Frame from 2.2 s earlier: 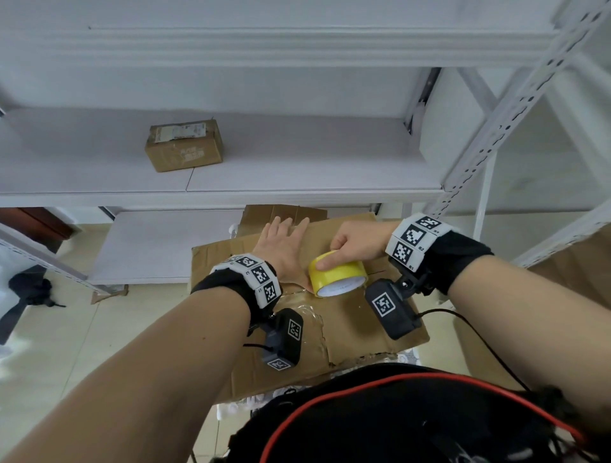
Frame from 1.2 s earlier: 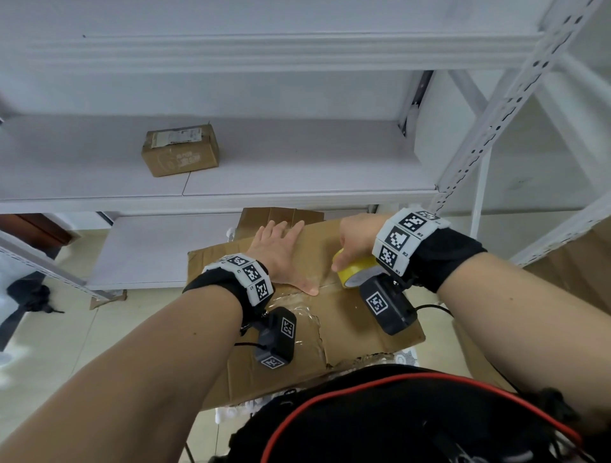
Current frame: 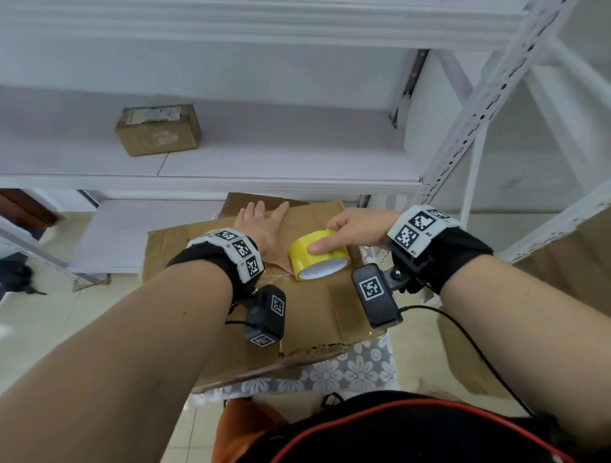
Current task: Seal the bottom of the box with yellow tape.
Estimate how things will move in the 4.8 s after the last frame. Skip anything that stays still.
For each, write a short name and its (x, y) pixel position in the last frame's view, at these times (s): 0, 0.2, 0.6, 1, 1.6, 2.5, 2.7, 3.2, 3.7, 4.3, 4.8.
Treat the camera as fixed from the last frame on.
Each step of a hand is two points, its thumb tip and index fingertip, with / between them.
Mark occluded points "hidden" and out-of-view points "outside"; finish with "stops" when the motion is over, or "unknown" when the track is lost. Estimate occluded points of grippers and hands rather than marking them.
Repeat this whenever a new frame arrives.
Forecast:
yellow tape roll: (319, 256) (324, 254) (326, 254) (354, 244) (371, 249) (371, 250) (370, 249) (385, 247) (397, 252) (396, 261) (396, 264)
large cardboard box: (265, 291) (265, 291) (265, 291) (265, 291) (265, 291) (265, 291) (265, 291) (265, 291) (270, 296) (273, 300) (272, 308)
left hand: (297, 276)/(284, 201) (301, 276)/(285, 200) (301, 276)/(285, 201) (302, 275)/(282, 201) (306, 276)/(286, 203) (336, 274)/(316, 200) (337, 275)/(316, 199) (338, 270)/(317, 198) (338, 279)/(320, 206) (363, 273)/(357, 217) (373, 275)/(362, 246)
right hand: (304, 249)/(329, 249) (306, 245)/(328, 250) (308, 245)/(335, 245) (326, 243)/(358, 227) (339, 251)/(366, 233) (338, 245)/(369, 237) (345, 244)/(369, 239) (356, 243)/(378, 234) (371, 250)/(390, 244) (373, 257)/(390, 254) (375, 257)/(389, 258)

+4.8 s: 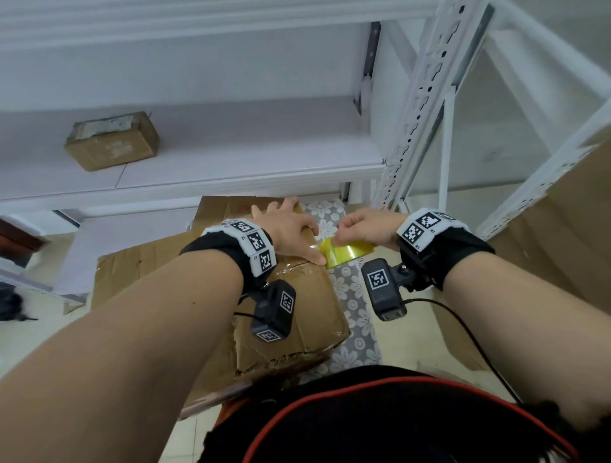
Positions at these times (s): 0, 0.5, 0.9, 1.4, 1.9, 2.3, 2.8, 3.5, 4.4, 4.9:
yellow tape roll: (347, 251) (340, 258) (343, 261) (338, 267) (341, 265) (336, 254) (329, 252) (335, 260) (329, 261) (330, 261)
large cardboard box: (225, 310) (219, 311) (219, 305) (219, 305) (219, 305) (215, 296) (208, 296) (213, 302) (200, 303) (203, 302)
left hand: (326, 264)/(318, 235) (318, 267)/(307, 234) (318, 266)/(306, 234) (316, 263)/(310, 228) (311, 259)/(324, 258) (314, 248)/(304, 249) (312, 251)/(283, 192) (322, 253)/(301, 214) (316, 270)/(303, 230) (307, 243)/(304, 212)
right hand: (324, 245)/(338, 246) (322, 247)/(344, 242) (323, 254)/(349, 243) (318, 261)/(343, 255) (318, 256)/(343, 254) (326, 246)/(335, 242) (321, 252)/(329, 242) (321, 252)/(334, 247) (338, 253)/(341, 250) (350, 263)/(353, 265)

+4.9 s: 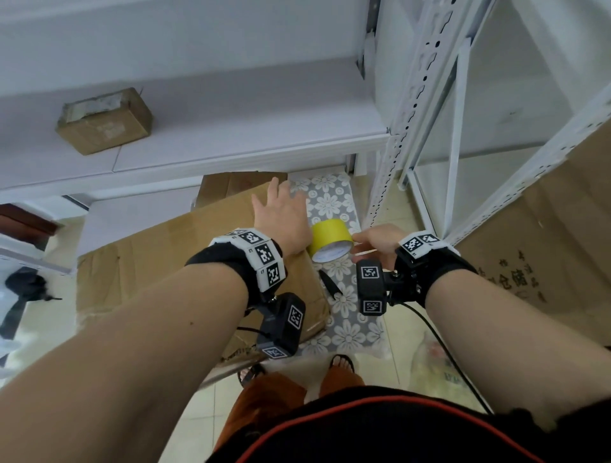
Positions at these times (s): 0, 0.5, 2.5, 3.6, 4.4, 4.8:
large cardboard box: (204, 284) (208, 282) (190, 279) stops
black-handled scissors: hidden hidden (309, 276) (366, 237) (406, 239) (396, 244)
left hand: (304, 223)/(301, 190) (312, 185)/(326, 179) (324, 278)/(331, 279) (362, 250)/(364, 255) (408, 238)/(404, 237) (306, 217)/(317, 204)
right hand: (351, 241)/(353, 244) (369, 243)/(367, 248) (364, 266)/(356, 263) (371, 255)/(370, 248) (394, 259)/(397, 260) (378, 234)/(394, 268)

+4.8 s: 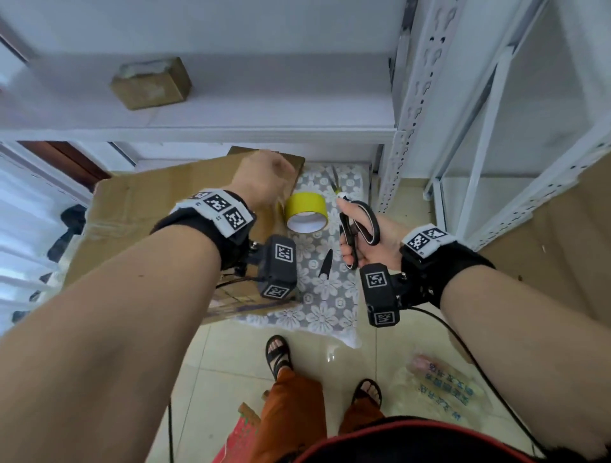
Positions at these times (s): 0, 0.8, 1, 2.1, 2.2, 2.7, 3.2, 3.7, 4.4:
yellow tape roll: (306, 212) (306, 212) (306, 212) (313, 202) (313, 202) (309, 201) (308, 199) (310, 196) (315, 195)
black-handled scissors: (349, 216) (311, 243) (307, 243) (300, 261) (299, 261) (296, 250) (297, 247) (299, 241) (312, 245)
left hand: (279, 179)/(292, 171) (270, 182)/(282, 182) (269, 183)/(283, 182) (311, 216)/(304, 191) (313, 218)/(301, 194) (316, 205)/(293, 195) (308, 206)/(292, 190) (309, 203)/(288, 189) (313, 196)/(288, 180)
right hand: (334, 203)/(344, 238) (296, 227)/(313, 264) (294, 229)/(311, 268) (289, 261)/(290, 283) (279, 262)/(291, 284) (273, 236)/(293, 272) (267, 233)/(298, 274) (274, 231)/(299, 267) (299, 245)/(315, 262)

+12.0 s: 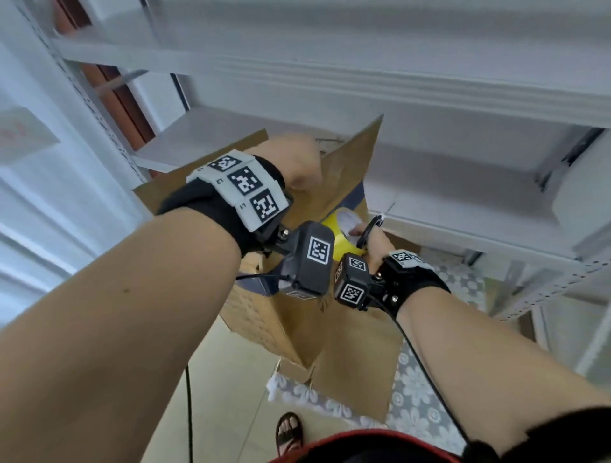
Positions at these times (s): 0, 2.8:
yellow tape roll: (344, 232) (337, 291)
large cardboard box: (282, 243) (266, 345)
black-handled scissors: (372, 227) (347, 278)
left hand: (302, 173)/(296, 180) (293, 303)/(291, 301)
right hand: (352, 236)/(350, 246) (334, 289)/(335, 287)

